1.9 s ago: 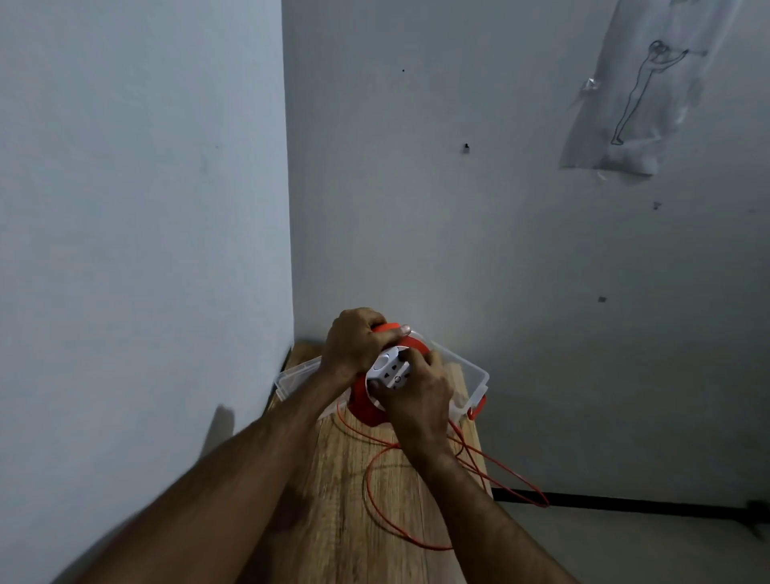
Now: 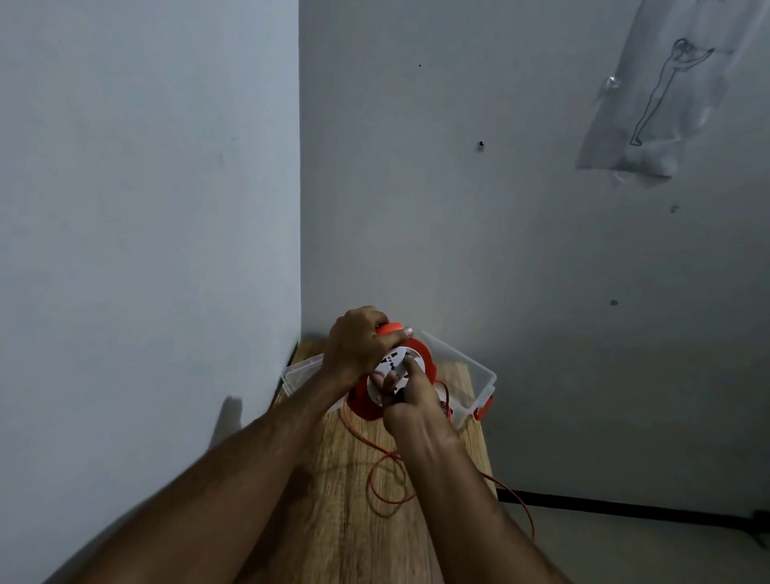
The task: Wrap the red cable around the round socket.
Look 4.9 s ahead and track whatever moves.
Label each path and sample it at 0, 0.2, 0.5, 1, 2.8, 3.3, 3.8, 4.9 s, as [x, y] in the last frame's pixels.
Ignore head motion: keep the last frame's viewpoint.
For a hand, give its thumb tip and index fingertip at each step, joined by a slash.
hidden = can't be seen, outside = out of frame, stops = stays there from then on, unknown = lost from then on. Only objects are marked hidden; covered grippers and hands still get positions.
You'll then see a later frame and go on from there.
red and white round extension socket reel with red cable: [392, 374] [397, 367] [400, 359] [396, 360] [395, 370] [390, 365] [382, 365] [380, 361]
left hand: [408, 323]/[388, 330] [399, 313]/[382, 333] [404, 304]/[388, 319] [406, 307]/[389, 316] [409, 319]/[389, 329] [400, 312]/[385, 321] [389, 312]/[375, 322] [381, 309]/[366, 325]

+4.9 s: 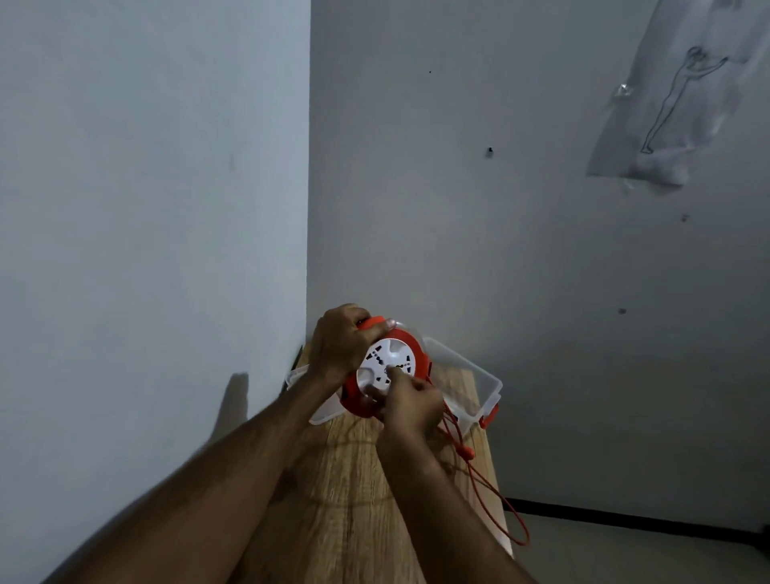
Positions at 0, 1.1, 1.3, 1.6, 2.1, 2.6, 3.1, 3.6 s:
left hand: [388, 315]/[373, 330] [399, 326]/[379, 331] [391, 324]/[374, 331] [385, 316]/[369, 324] [382, 316]/[369, 324] [381, 311]/[368, 319] [390, 314]/[376, 323] [397, 319]/[381, 326]
right hand: [387, 366]/[402, 368] [395, 348]/[396, 373] [380, 356]/[392, 382] [433, 387]/[436, 382] [421, 389]/[422, 383] [428, 415]/[435, 400] [369, 371]/[396, 345] [355, 375]/[386, 347]

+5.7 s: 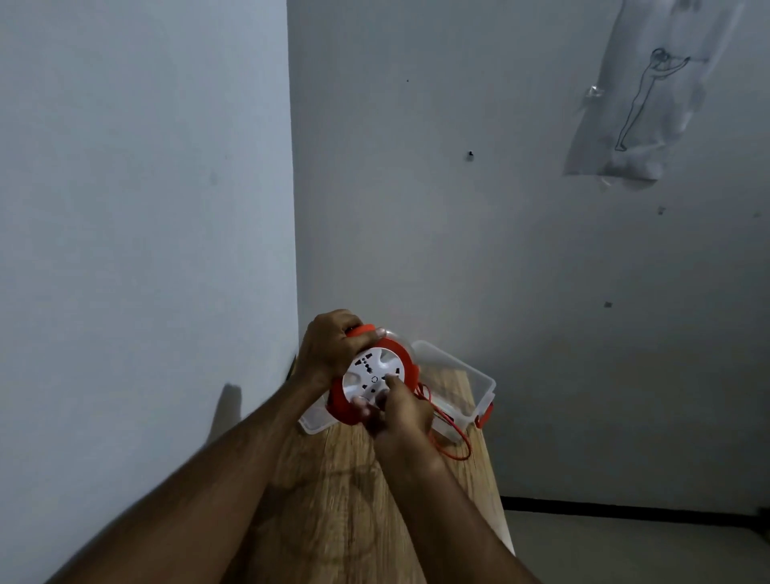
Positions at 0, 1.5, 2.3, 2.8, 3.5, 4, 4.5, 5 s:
red and white round extension socket reel with red cable: [373, 377] [383, 362] [386, 374] [380, 378] stops
left hand: [379, 326]/[363, 335] [386, 310]/[372, 323] [396, 325]/[379, 332] [389, 329]/[375, 336] [394, 328]/[377, 335] [387, 325]/[371, 333] [383, 325]/[368, 335] [378, 326]/[367, 338]
right hand: [380, 371]/[387, 385] [364, 368]/[397, 341] [389, 352]/[400, 375] [391, 381]/[399, 376] [359, 403]/[371, 359] [355, 376]/[381, 347] [422, 390]/[419, 377] [447, 382]/[436, 383]

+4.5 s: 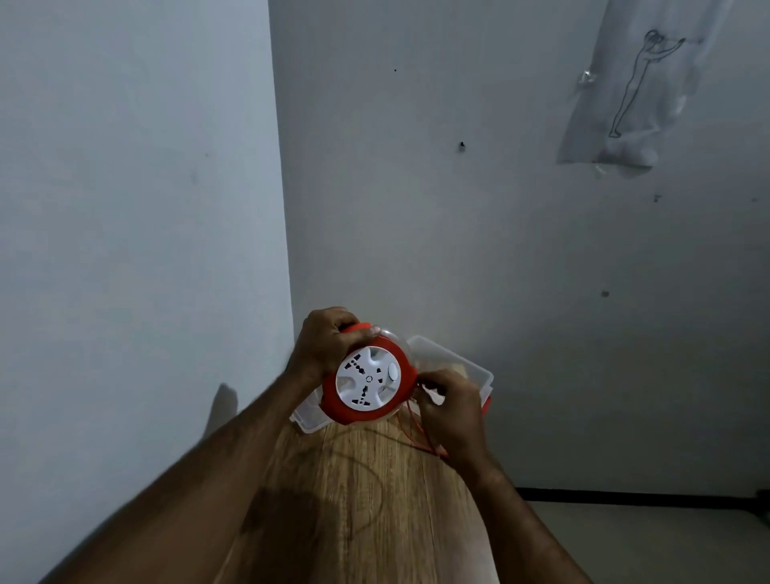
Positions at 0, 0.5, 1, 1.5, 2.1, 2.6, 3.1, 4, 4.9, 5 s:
red and white round extension socket reel with red cable: [368, 377] [371, 378] [372, 375] [365, 362] [374, 373] stops
left hand: [376, 323]/[361, 333] [371, 324]/[360, 336] [375, 320]/[362, 331] [363, 306]/[353, 321] [377, 320]/[366, 328] [390, 328]/[373, 335] stops
right hand: [417, 388]/[414, 374] [442, 378]/[432, 379] [432, 403]/[429, 398] [477, 405]/[502, 410] [335, 394]/[377, 353] [388, 352]/[383, 373] [378, 373]/[391, 364] [352, 382]/[378, 349] [373, 415]/[363, 367] [373, 409]/[360, 370]

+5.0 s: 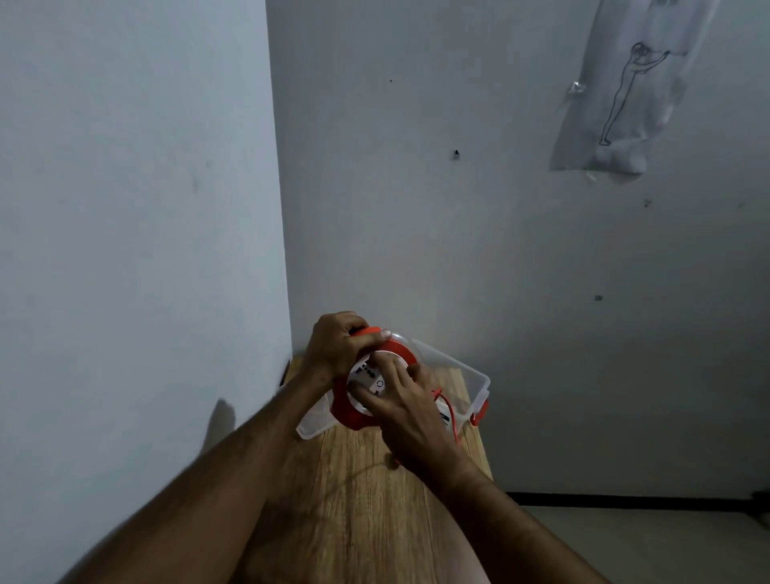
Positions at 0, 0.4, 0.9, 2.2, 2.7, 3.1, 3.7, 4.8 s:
red and white round extension socket reel with red cable: [375, 379] [378, 381] [387, 378] [378, 372] [378, 373] [381, 372] [383, 371] [391, 370]
right hand: [371, 414]/[357, 375] [358, 404]/[374, 360] [374, 364]/[407, 364] [439, 373]/[445, 363] [370, 402]/[371, 358] [358, 371]/[387, 349] [383, 379]/[399, 377] [363, 377]/[390, 347]

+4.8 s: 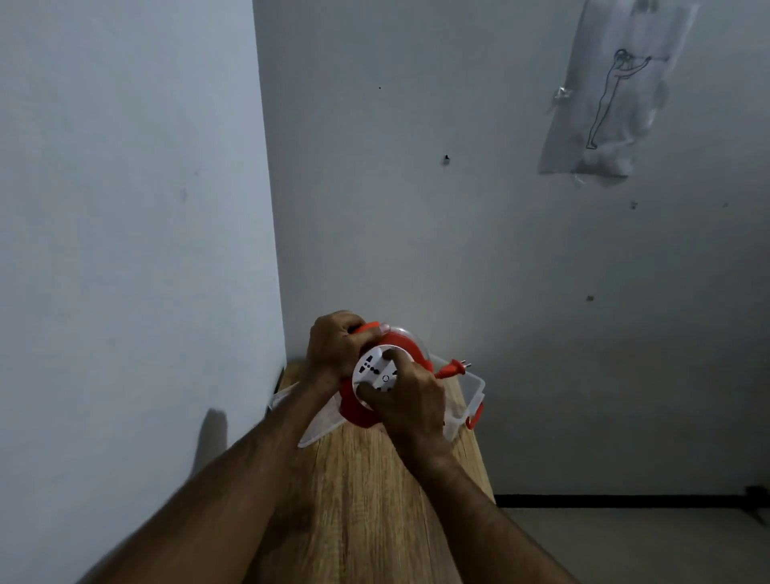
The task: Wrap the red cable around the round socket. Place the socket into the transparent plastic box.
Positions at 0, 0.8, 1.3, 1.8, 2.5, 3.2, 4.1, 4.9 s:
red and white round extension socket reel with red cable: [384, 376] [379, 372] [363, 397] [307, 500] outside outside hidden hidden
transparent plastic box with red latches: [454, 394] [454, 394] [454, 394] [454, 394] [454, 394] [454, 394] [448, 312] [450, 316]
left hand: [384, 322]/[369, 340] [366, 317]/[359, 336] [338, 344]/[340, 362] [274, 458]/[277, 456] [243, 546]/[244, 543] [272, 480]/[277, 460] [386, 357]/[381, 350] [392, 356]/[393, 366]
right hand: [356, 383]/[383, 352] [395, 367]/[404, 369] [395, 379]/[404, 366] [335, 475]/[332, 467] [298, 553]/[307, 543] [355, 479]/[375, 466] [462, 396]/[476, 397] [469, 403]/[474, 392]

